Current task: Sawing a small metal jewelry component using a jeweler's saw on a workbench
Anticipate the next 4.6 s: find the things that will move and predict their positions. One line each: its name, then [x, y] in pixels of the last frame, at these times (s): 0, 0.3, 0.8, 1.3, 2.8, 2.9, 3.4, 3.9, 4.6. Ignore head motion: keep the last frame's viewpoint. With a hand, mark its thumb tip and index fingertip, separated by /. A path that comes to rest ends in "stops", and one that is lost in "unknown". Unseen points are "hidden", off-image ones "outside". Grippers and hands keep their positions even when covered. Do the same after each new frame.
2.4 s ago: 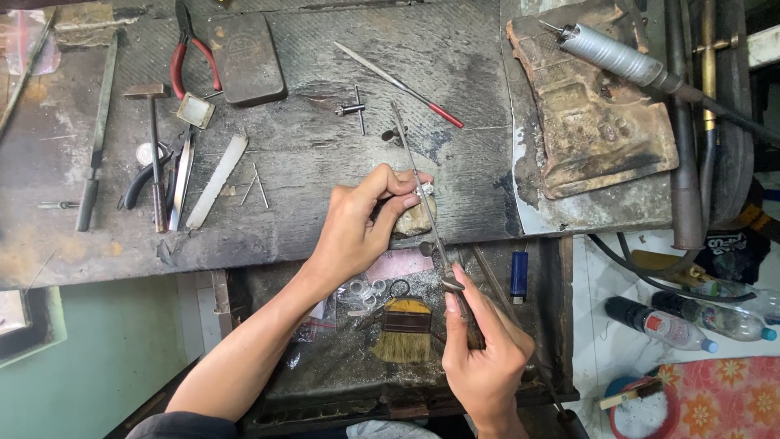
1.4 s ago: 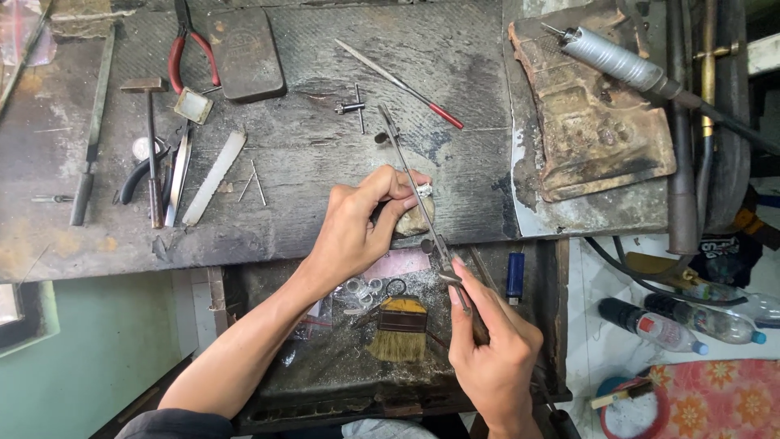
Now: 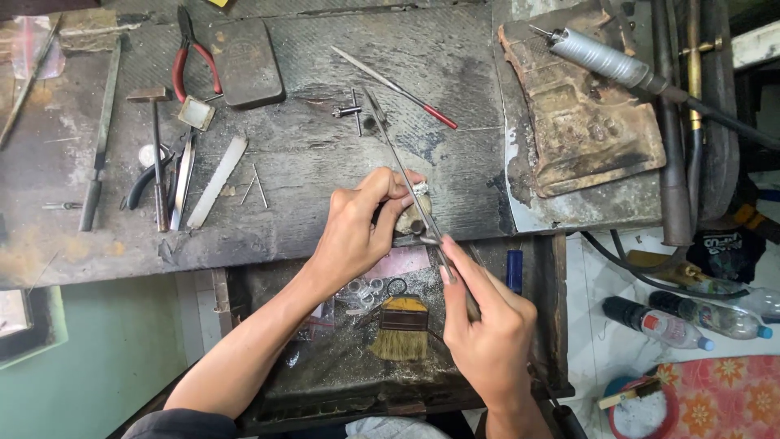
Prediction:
jeweler's saw with wooden handle: [422, 212] [423, 213] [442, 226] [431, 228] [419, 211] [425, 224] [418, 211] [424, 227] [458, 220]
left hand: [403, 196]/[399, 202] [405, 196]/[399, 203] [410, 199]/[399, 203] [410, 202]/[404, 201] [402, 196]/[398, 204] [404, 196]/[398, 203] [403, 197]/[399, 205] [403, 197]/[397, 204] [407, 191]/[417, 179]
right hand: [454, 272]/[447, 243] [452, 277]/[448, 249] [467, 303]/[475, 281] [451, 301]/[456, 277] [436, 279]/[438, 255] [442, 297]/[445, 274] [436, 281]/[441, 257] [442, 297]/[447, 270] [466, 306]/[471, 286]

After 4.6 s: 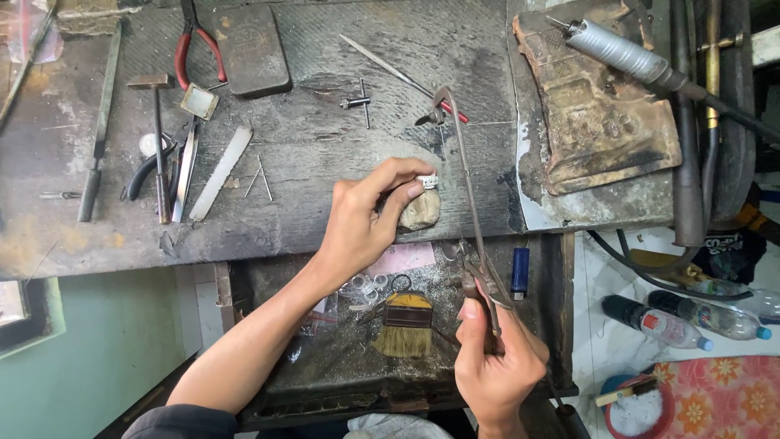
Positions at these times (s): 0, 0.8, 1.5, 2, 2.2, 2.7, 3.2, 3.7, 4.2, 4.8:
jeweler's saw with wooden handle: [468, 216] [451, 221] [440, 225] [447, 223] [451, 222] [444, 226] [447, 225] [445, 221] [438, 217] [428, 203]
left hand: [417, 185]/[427, 173] [418, 191]/[421, 186] [419, 188]/[407, 195] [421, 190]/[407, 195] [421, 191]/[410, 191] [418, 191]/[402, 198] [415, 192]/[403, 196] [418, 193]/[404, 204] stops
right hand: [475, 304]/[481, 283] [464, 299]/[465, 282] [467, 292]/[469, 268] [475, 288]/[477, 266] [477, 290]/[480, 267] [483, 286]/[481, 264] [494, 279]/[487, 258] [491, 279]/[483, 257] [485, 273]/[476, 253] [474, 260]/[467, 238]

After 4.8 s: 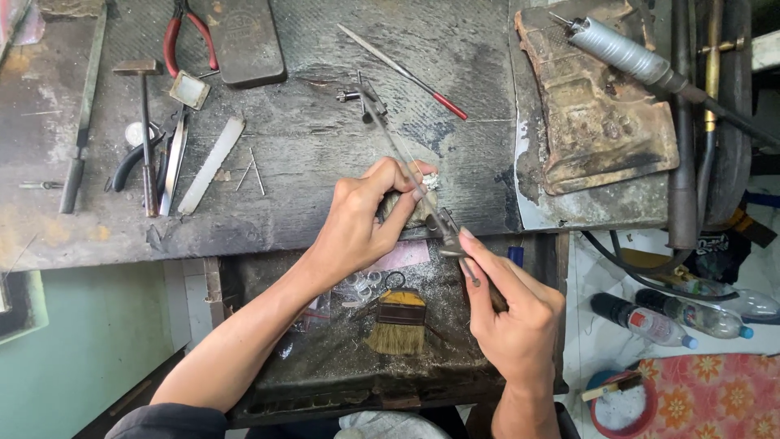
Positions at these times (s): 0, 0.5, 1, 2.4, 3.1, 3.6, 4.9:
jeweler's saw with wooden handle: [425, 201] [438, 210] [465, 199] [440, 218] [437, 213] [434, 210] [448, 207]
left hand: [415, 191]/[406, 197] [418, 189]/[408, 196] [420, 192]/[415, 181] [417, 186]/[403, 193] [416, 188]/[399, 193] [415, 188]/[399, 193] [425, 189]/[412, 192]
right hand: [471, 260]/[464, 238] [472, 275]/[471, 252] [482, 287]/[475, 279] [461, 287]/[471, 265] [473, 276]/[471, 255] [470, 275]/[468, 253] [461, 284]/[459, 265]

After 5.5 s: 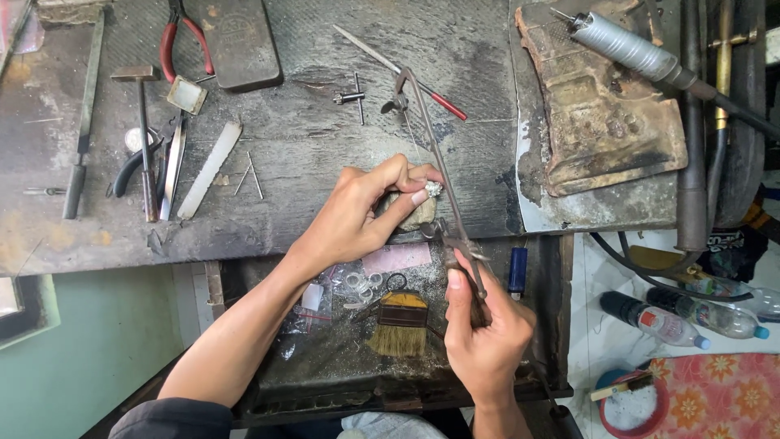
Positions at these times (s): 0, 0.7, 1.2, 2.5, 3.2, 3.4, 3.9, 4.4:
jeweler's saw with wooden handle: [447, 195] [448, 203] [441, 222] [438, 204] [452, 231] [493, 208] [544, 160] [551, 173]
silver ring: [433, 188] [433, 188] [435, 189] [433, 190] [431, 192] [433, 189] [444, 271] [442, 293]
left hand: [422, 195]/[404, 200] [423, 194]/[408, 196] [418, 194]/[411, 199] [417, 196]/[411, 199] [418, 197]/[411, 200] [422, 197]/[405, 200] [432, 282]/[444, 257] [425, 307]/[442, 280]
right hand: [457, 278]/[458, 256] [464, 290]/[466, 267] [463, 300]/[469, 278] [459, 286]/[468, 269] [474, 308]/[475, 287] [490, 296]/[504, 266] [462, 282]/[548, 244] [459, 300]/[535, 252]

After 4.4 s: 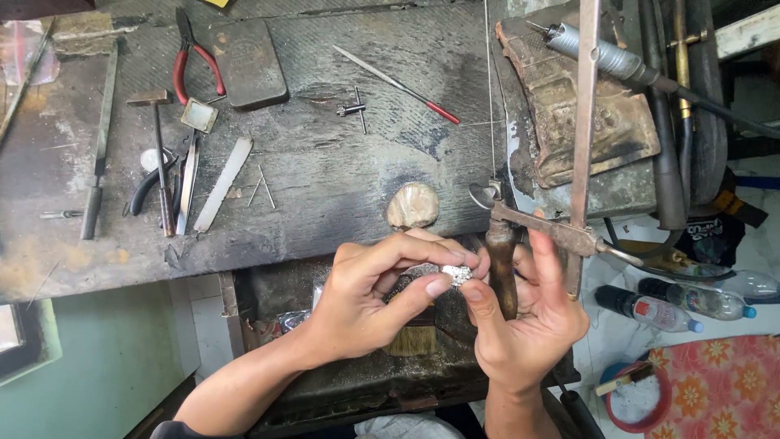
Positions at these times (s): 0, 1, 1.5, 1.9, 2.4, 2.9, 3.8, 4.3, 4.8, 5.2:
jeweler's saw with wooden handle: [545, 159] [545, 162] [544, 162] [539, 162] [532, 161] [519, 161] [502, 163] stops
silver ring: [457, 274] [458, 277] [458, 273] [456, 273] [455, 269] [454, 262] [416, 258] [370, 248] [374, 242] [372, 241]
yellow-handled brush: [412, 338] [412, 338] [412, 338] [412, 338] [412, 338] [412, 338] [412, 338] [404, 333] [442, 261] [435, 270]
left hand: [445, 284]/[458, 259] [453, 290]/[459, 266] [458, 289]/[461, 267] [456, 287]/[457, 261] [453, 279]/[453, 257] [452, 271]/[451, 252] [411, 271]/[412, 240] [375, 264]/[371, 241] [377, 246]/[382, 233] [382, 254]/[385, 238]
right hand: [471, 283]/[536, 234] [471, 283]/[530, 235] [468, 278]/[525, 232] [469, 275]/[522, 231] [464, 272]/[518, 230] [464, 265]/[506, 226] [544, 215]/[572, 201] [398, 346]/[410, 307] [456, 251]/[467, 236] [447, 263]/[455, 243]

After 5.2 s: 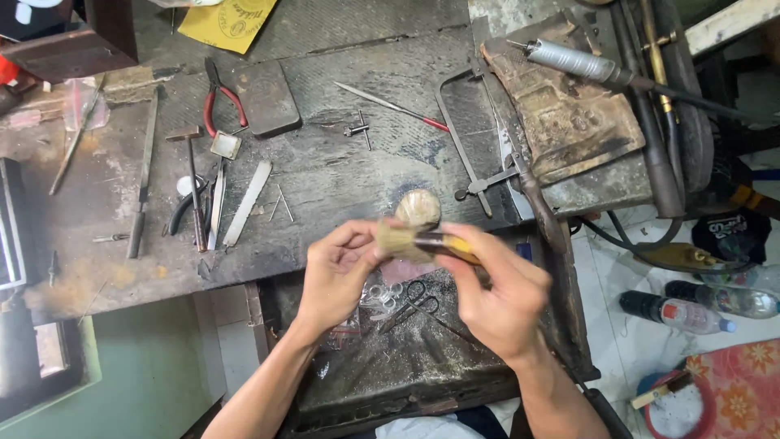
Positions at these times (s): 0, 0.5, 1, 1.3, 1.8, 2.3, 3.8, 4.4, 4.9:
silver ring: [378, 237] [376, 237] [373, 236] [374, 240] [386, 248] [389, 252] [384, 241] stops
yellow-handled brush: [427, 243] [421, 245] [430, 252] [439, 258] [405, 347] [414, 340] [412, 333] stops
left hand: [388, 249]/[391, 235] [380, 239]/[396, 224] [378, 242]/[403, 220] [378, 240]/[400, 224] [387, 251]/[396, 235] [391, 260]/[393, 244] [396, 252]/[393, 231] stops
right hand: [446, 250]/[450, 229] [436, 257]/[445, 229] [447, 259]/[450, 235] [459, 265]/[461, 241] [408, 346]/[396, 323] [427, 318]/[428, 320] [436, 302]/[437, 286] unknown

